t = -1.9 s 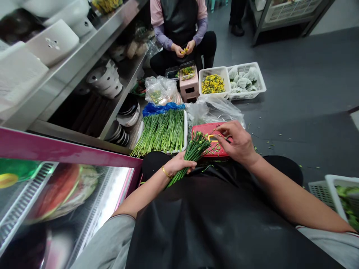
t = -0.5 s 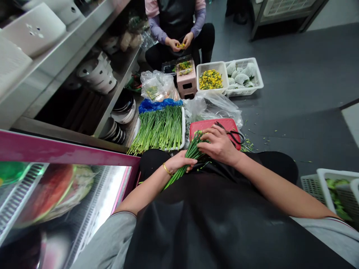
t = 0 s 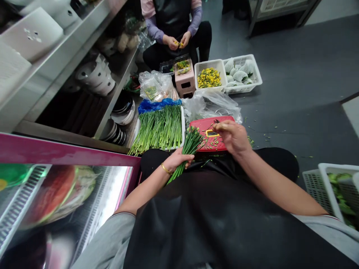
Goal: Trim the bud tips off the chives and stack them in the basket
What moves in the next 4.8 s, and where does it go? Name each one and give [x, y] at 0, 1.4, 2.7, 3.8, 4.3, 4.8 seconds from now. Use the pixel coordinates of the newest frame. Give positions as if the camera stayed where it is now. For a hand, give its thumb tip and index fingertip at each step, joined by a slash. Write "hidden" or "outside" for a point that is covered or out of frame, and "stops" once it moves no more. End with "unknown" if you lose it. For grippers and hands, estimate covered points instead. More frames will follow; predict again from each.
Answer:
left hand: [197, 157]/[192, 156] [196, 159]/[192, 160] [196, 158]/[190, 158] [196, 162]/[192, 162] [195, 164]/[194, 162] [194, 162]/[199, 151]
right hand: [216, 129]/[213, 138] [207, 145]/[207, 145] [195, 149]/[196, 149] [201, 142]/[204, 134] [199, 147]/[200, 144] [206, 150]/[209, 151]

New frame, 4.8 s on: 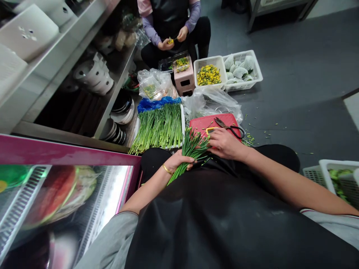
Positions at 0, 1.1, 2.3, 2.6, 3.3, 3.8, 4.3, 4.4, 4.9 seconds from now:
left hand: [195, 160]/[199, 149] [196, 162]/[200, 150] [193, 162]/[191, 159] stops
right hand: [207, 148]/[210, 149] [212, 132]/[215, 138] [214, 137]/[209, 134] [204, 139]/[206, 142] [228, 129]/[218, 136] [197, 147]/[198, 146] [204, 144]/[202, 141] [207, 141]/[203, 138] [199, 144]/[201, 147]

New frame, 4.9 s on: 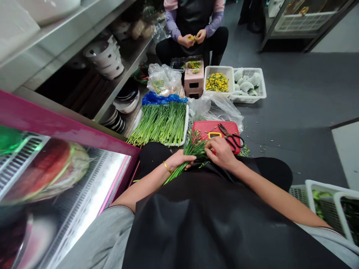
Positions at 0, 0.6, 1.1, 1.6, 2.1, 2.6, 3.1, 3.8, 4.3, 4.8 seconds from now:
bunch of green chives: [188, 155] [189, 154] [188, 154] [191, 154] [196, 158] stops
left hand: [199, 158]/[192, 160] [200, 155]/[194, 158] [199, 154]/[195, 158] [201, 156]/[193, 158] [205, 163]/[198, 164] [204, 160]/[197, 162] [201, 156]/[196, 161] [203, 158]/[196, 163] stops
right hand: [206, 144]/[207, 148] [200, 153]/[201, 152] [202, 155]/[199, 154] [202, 153]/[202, 155] [206, 161]/[208, 161] [214, 148]/[211, 147] [221, 135]/[215, 143] [200, 153]/[201, 152] [210, 139]/[208, 142] [204, 149]/[204, 150]

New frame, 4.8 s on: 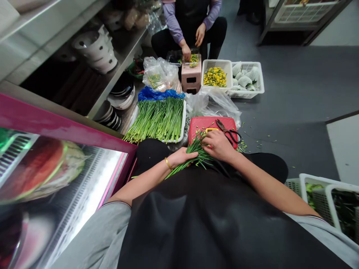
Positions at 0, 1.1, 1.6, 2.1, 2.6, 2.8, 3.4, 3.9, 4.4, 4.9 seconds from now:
bunch of green chives: [191, 154] [193, 154] [193, 154] [193, 157] [194, 156] [193, 156] [194, 157] [195, 157] [195, 159] [195, 161]
left hand: [202, 153]/[193, 159] [201, 153]/[194, 160] [201, 153]/[193, 159] [202, 161]/[194, 162] [202, 162]/[193, 162] [202, 162]/[193, 163] [201, 163]/[193, 164] [202, 166]/[193, 165] stops
right hand: [201, 145]/[201, 146] [209, 146]/[210, 147] [222, 131]/[221, 137] [209, 150]/[213, 150] [212, 157]/[213, 158] [214, 142]/[214, 145] [207, 141]/[205, 142] [209, 139]/[206, 135] [202, 141]/[204, 143] [200, 148]/[201, 148]

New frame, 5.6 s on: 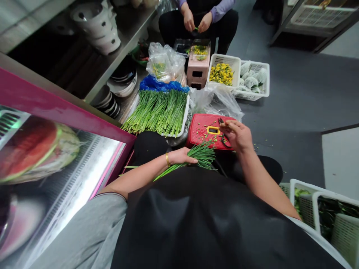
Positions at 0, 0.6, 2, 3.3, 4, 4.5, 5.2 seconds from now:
bunch of green chives: [194, 157] [164, 126] [184, 98] [151, 114] hidden hidden hidden
left hand: [199, 165]/[192, 163] [186, 112]/[184, 109] [190, 97]/[190, 95] [158, 109]/[152, 105] [164, 109]/[155, 107] [151, 103]/[150, 104] [150, 102]/[151, 104]
right hand: [222, 128]/[221, 127] [219, 142]/[215, 134] [187, 114]/[185, 122] [197, 139]/[196, 142] [196, 141]/[195, 145] [186, 111]/[185, 114] [156, 98]/[155, 99]

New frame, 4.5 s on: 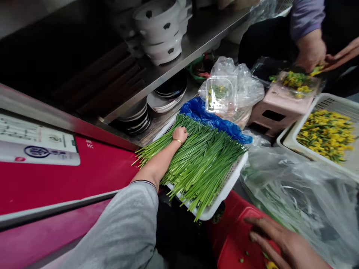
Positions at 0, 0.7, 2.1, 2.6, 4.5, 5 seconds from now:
left hand: [188, 132]/[186, 133] [187, 130]/[188, 132] [184, 122]/[183, 122] [189, 127]/[186, 126] unknown
right hand: [245, 223]/[237, 213] [198, 132]/[195, 130] [198, 128]/[199, 129] [189, 124]/[191, 124] [329, 227]/[325, 233] [291, 211]/[286, 202]

